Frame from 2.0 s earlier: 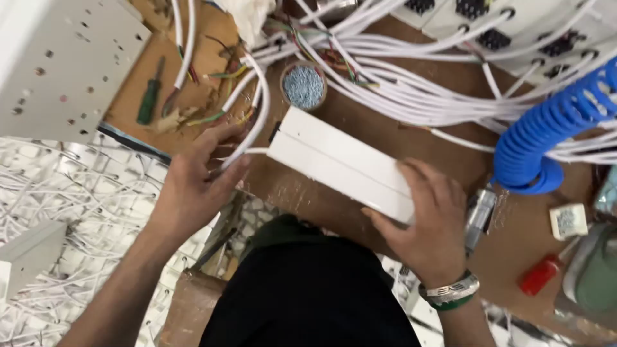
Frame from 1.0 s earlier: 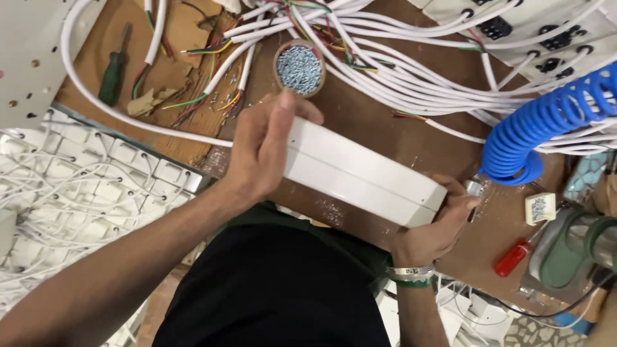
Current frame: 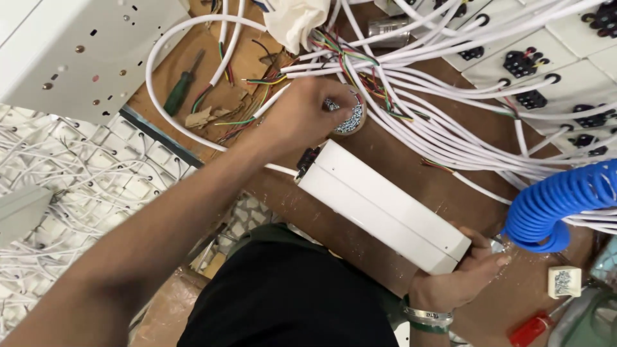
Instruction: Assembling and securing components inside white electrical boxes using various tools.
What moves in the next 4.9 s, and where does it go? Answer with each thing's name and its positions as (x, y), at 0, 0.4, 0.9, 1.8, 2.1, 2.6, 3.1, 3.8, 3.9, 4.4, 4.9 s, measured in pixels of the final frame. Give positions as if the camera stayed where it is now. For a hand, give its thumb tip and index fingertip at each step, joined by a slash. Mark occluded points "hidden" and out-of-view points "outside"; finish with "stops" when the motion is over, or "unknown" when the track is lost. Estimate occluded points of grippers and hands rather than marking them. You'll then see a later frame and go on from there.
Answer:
white electrical box with cable: (384, 206) (383, 207) (390, 207) (374, 201) (370, 204) (369, 201) (371, 203) (377, 201) (379, 203) stops
small silver screw: hidden hidden hidden (458, 253) (447, 251) (441, 243) (444, 245) (450, 245) (454, 245) (451, 248) (449, 244)
left hand: (350, 111)/(351, 104) (340, 120)/(335, 120) (374, 116)/(377, 108) (413, 266)/(444, 206) (401, 264)/(428, 214) (405, 261)/(427, 216) (406, 261)/(424, 217) (415, 263)/(440, 214) (415, 267)/(445, 214) (412, 265)/(442, 216) (416, 261)/(440, 216)
right hand: (509, 264)/(468, 230) (507, 267)/(467, 234) (522, 263)/(484, 235) (463, 259)/(463, 253) (453, 259)/(456, 252) (447, 252)/(447, 243) (442, 253)/(452, 240) (456, 249)/(463, 248) (456, 253)/(467, 246) (451, 256)/(462, 253) (456, 253)/(460, 246)

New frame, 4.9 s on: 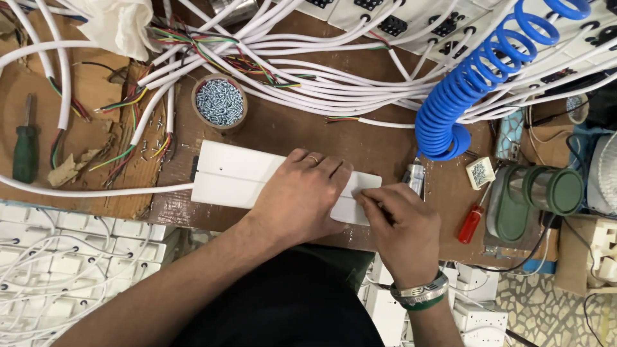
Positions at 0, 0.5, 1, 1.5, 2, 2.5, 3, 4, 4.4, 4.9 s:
white electrical box with cable: (285, 183) (286, 182) (288, 183) (287, 183) (289, 182) (290, 183) (285, 179) (279, 169) stops
silver pneumatic screwdriver with blue coiled hose: (415, 181) (415, 181) (415, 181) (415, 181) (415, 181) (415, 181) (404, 173) (470, 195) stops
left hand: (336, 222)/(340, 170) (339, 226)/(339, 170) (337, 223)/(342, 167) (340, 224)/(347, 163) (334, 220)/(347, 162) (340, 218)/(350, 164) (341, 221)/(355, 173) (351, 191)/(351, 176) (349, 189)/(351, 174) (346, 187)/(353, 174)
right hand: (364, 199)/(365, 192) (368, 199)/(367, 191) (363, 201)/(370, 191) (368, 194)/(372, 190) (371, 198)/(372, 189) (371, 195)/(380, 188) (389, 177)/(417, 175) (436, 171)/(456, 154) (425, 173)/(447, 155) (423, 180)/(445, 159)

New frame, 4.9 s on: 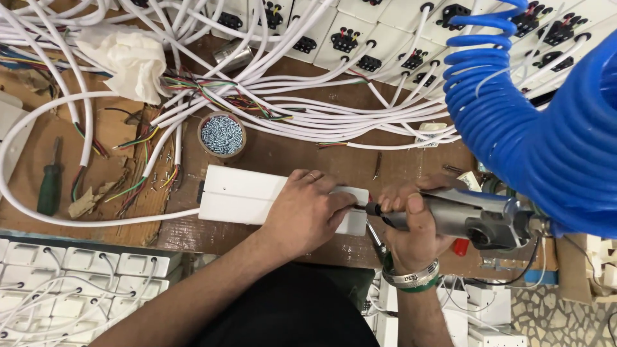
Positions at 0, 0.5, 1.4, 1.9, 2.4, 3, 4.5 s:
white electrical box with cable: (283, 200) (282, 200) (284, 201) (284, 200) (284, 199) (284, 199) (252, 232)
silver pneumatic screwdriver with blue coiled hose: (455, 215) (437, 218) (448, 214) (455, 218) (442, 212) (447, 209) (424, 203)
left hand: (344, 214)/(349, 202) (348, 217)/(348, 204) (346, 212)/(350, 202) (345, 213)/(351, 201) (347, 217)/(349, 204) (350, 214)/(348, 203) (131, 162)/(134, 147)
right hand: (410, 200)/(427, 182) (392, 201)/(402, 192) (409, 187)/(433, 174) (416, 192)/(436, 179) (390, 201)/(408, 180) (396, 195)/(405, 184) (470, 143)/(449, 141)

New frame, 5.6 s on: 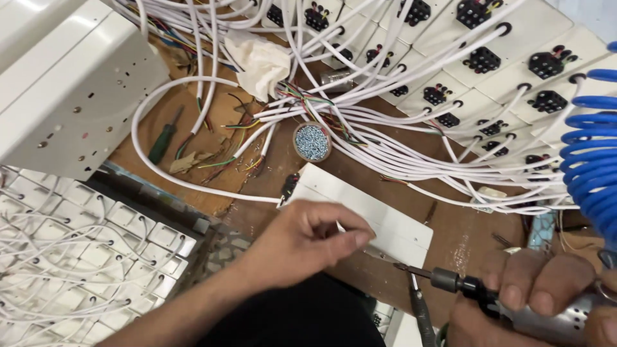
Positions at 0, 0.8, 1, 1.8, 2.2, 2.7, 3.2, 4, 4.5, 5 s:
white electrical box with cable: (359, 218) (359, 218) (359, 218) (359, 218) (334, 199) (337, 199) (340, 202) (339, 202) stops
silver pneumatic screwdriver with blue coiled hose: (535, 310) (567, 293) (567, 295) (478, 248) (407, 148) (409, 153) (402, 151) (400, 162) (395, 163) (394, 173)
small silver screw: (373, 236) (413, 282) (414, 293) (331, 242) (304, 172) (305, 172) (310, 173) hidden hidden hidden
left hand: (361, 243)/(366, 241) (400, 289)/(407, 279) (404, 303)/(410, 292) (333, 244)/(343, 207) (311, 182)/(305, 136) (327, 201)/(319, 161) (328, 190)/(314, 168) (318, 184)/(311, 170) stops
right hand: (580, 296)/(541, 302) outside outside/(608, 287) (462, 237)/(448, 222) (372, 139)/(375, 125) (373, 146)/(373, 133) (366, 146)/(366, 136) (354, 154)/(363, 137) (353, 151)/(364, 140) (357, 160)/(373, 134)

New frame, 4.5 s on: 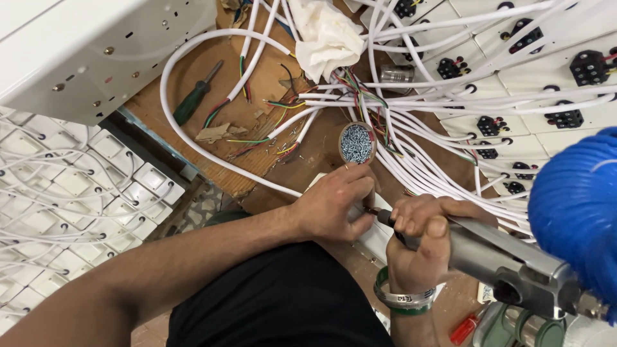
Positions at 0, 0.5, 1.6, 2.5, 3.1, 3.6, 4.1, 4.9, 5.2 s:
white electrical box with cable: (376, 238) (373, 236) (372, 234) (370, 231) (375, 229) (389, 256) (371, 264) (331, 269) (355, 265)
silver pneumatic screwdriver with blue coiled hose: (484, 254) (477, 265) (478, 258) (476, 254) (487, 245) hidden hidden (463, 342) (463, 342)
left hand: (368, 220)/(364, 200) (367, 219)/(363, 202) (369, 218)/(362, 201) (368, 219)/(361, 198) (368, 216)/(362, 200) (363, 242)/(371, 192) (352, 255)/(355, 193) (302, 253)/(283, 224) (313, 274)/(328, 217)
right hand: (437, 218)/(450, 207) (437, 229)/(464, 205) (434, 228)/(457, 204) (433, 225)/(470, 196) (477, 222)/(480, 205) unknown

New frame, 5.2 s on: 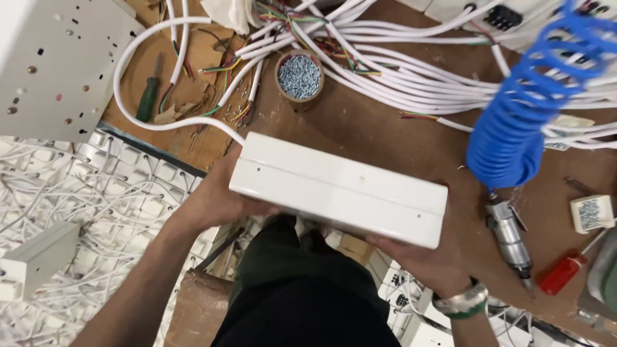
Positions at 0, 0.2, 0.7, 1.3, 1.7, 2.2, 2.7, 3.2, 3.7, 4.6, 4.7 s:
white electrical box with cable: (337, 191) (333, 181) (345, 176) (357, 165) (360, 165) (345, 166) (300, 159) (325, 148) (317, 150) (322, 152) (313, 153)
red-faced mallet with black grip: (443, 237) (443, 237) (443, 237) (443, 237) (443, 237) (452, 217) (477, 202) (213, 192) (209, 186) (208, 162) (197, 151)
left hand: (277, 212)/(277, 153) (275, 186)/(271, 137) (294, 146)/(288, 117) (298, 110)/(299, 110) (298, 107)/(301, 108) (253, 107)/(280, 109) (304, 242)/(314, 179) (208, 201)/(219, 202) (204, 193)/(217, 179) (211, 176)/(224, 148) (199, 165)/(216, 139)
right hand: (369, 239)/(388, 195) (363, 227)/(396, 183) (437, 201)/(417, 162) (446, 181)/(418, 168) (452, 183)/(424, 165) (454, 201)/(469, 194) (397, 214)/(428, 200) (276, 159)/(295, 91) (272, 158)/(294, 94) (276, 158)/(295, 94) (268, 165)/(280, 102)

